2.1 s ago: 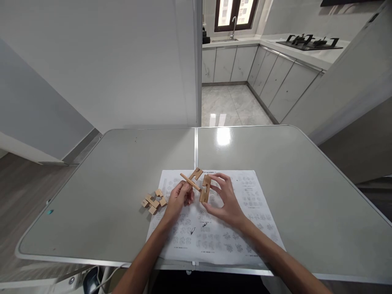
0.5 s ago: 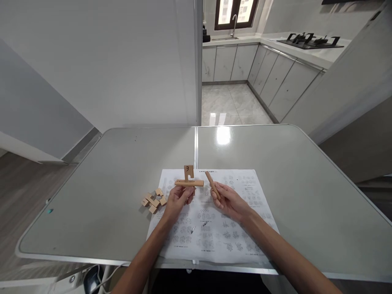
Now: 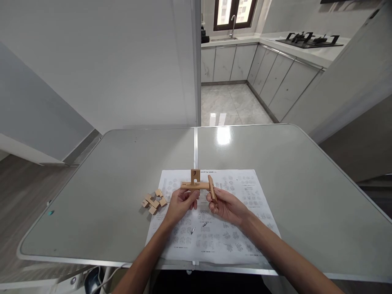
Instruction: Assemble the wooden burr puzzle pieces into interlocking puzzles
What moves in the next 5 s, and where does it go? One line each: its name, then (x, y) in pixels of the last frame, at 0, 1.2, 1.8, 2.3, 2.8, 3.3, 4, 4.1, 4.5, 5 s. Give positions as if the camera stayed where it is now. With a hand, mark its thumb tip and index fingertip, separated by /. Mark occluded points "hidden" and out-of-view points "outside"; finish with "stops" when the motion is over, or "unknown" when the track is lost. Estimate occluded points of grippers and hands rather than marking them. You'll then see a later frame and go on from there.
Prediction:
cross-shaped assembly of flat wooden slats: (195, 183) (198, 191) (200, 192) (201, 195) (202, 196) (205, 196) (235, 169) (239, 169) (247, 167) (245, 169)
flat slotted wooden slat: (212, 190) (207, 191) (203, 195) (203, 198) (203, 199) (206, 200) (235, 171) (238, 171) (247, 169) (245, 170)
left hand: (199, 191)/(197, 193) (205, 196)/(201, 204) (206, 198)/(201, 210) (207, 201)/(201, 213) (206, 202)/(201, 213) (205, 203)/(202, 214) (207, 199)/(211, 197) (207, 199)/(211, 197) (206, 199)/(211, 198) (205, 200)/(210, 201)
right hand: (215, 190)/(210, 194) (211, 196)/(209, 209) (207, 200)/(205, 215) (205, 202)/(203, 219) (206, 204)/(203, 219) (209, 206)/(205, 220) (231, 172)/(231, 174) (233, 171)/(235, 172) (242, 168)/(244, 168) (230, 172)/(230, 174)

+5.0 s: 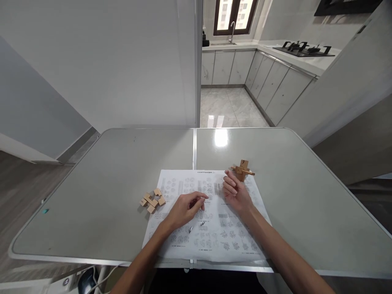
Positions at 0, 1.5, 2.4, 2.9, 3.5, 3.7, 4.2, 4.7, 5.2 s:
pale notched wooden block: (145, 200) (195, 193) (192, 186) (192, 183) (191, 180) (191, 179) (201, 180) (208, 174) (208, 178)
pale notched wooden block: (153, 206) (198, 196) (199, 188) stops
pale notched wooden block: (160, 197) (204, 191) (207, 188) (208, 190) (211, 188) (210, 190) (205, 199) (200, 190) (196, 179)
left hand: (204, 199)/(209, 200) (206, 201)/(203, 181) (199, 200)/(197, 179) (198, 192)/(194, 175) (196, 188)/(191, 171) (197, 188)/(191, 171) (201, 194)/(197, 176) (204, 195)/(206, 196) (199, 183)/(200, 177)
right hand: (229, 172)/(229, 174) (217, 178)/(217, 183) (208, 196)/(207, 182) (208, 201)/(205, 182) (213, 202)/(206, 180) (213, 207)/(205, 182) (210, 216)/(198, 190) (202, 205)/(200, 181) (216, 179)/(210, 182)

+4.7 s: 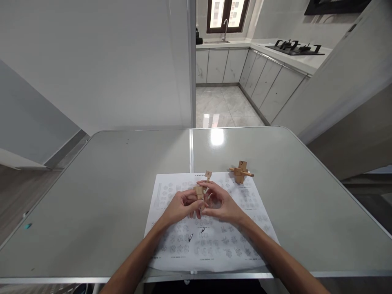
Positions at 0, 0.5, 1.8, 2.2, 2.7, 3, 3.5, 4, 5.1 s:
pale notched wooden block: (207, 179) (208, 183) (202, 193) (203, 193) (188, 178) (191, 179) (190, 179) (192, 181) (202, 195)
pale notched wooden block: (199, 195) (199, 195) hidden hidden (198, 198) (199, 195) (212, 183) (211, 191) (210, 200)
pale notched wooden block: (200, 196) (194, 184) (200, 197) (202, 201) (189, 182) (191, 183) (190, 183) (192, 185) (203, 199)
left hand: (204, 201)/(205, 202) (198, 189)/(199, 181) (207, 207)/(205, 188) (209, 214)/(204, 188) (195, 188)/(186, 175) (197, 189)/(187, 175) (196, 190)/(187, 175) (198, 191)/(189, 176) (205, 205)/(204, 188)
right hand: (202, 212)/(199, 186) (216, 184)/(209, 186) (210, 188)/(214, 197) (211, 187)/(215, 197) (200, 207)/(200, 197) (201, 202)/(202, 201) (220, 179)/(212, 182) (210, 187)/(212, 197) (209, 195)/(220, 208)

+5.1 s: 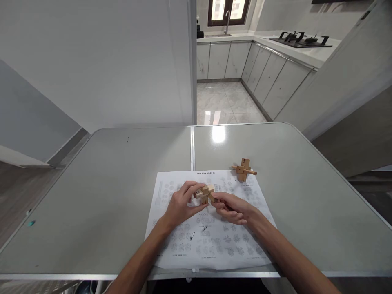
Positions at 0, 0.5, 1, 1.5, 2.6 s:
pale notched wooden block: (203, 193) (203, 196) (202, 190) (196, 186) (198, 189)
pale notched wooden block: (211, 198) (211, 198) (210, 180) (211, 179) (207, 189)
pale notched wooden block: (204, 197) (204, 202) (202, 195) (197, 189) (201, 193)
left hand: (206, 203)/(205, 187) (209, 214)/(205, 189) (208, 205)/(199, 184) (204, 198)/(194, 180) (207, 202)/(198, 187)
right hand: (210, 193)/(222, 206) (212, 195)/(225, 210) (212, 184)/(217, 201) (210, 187)/(214, 169) (207, 197)/(204, 184)

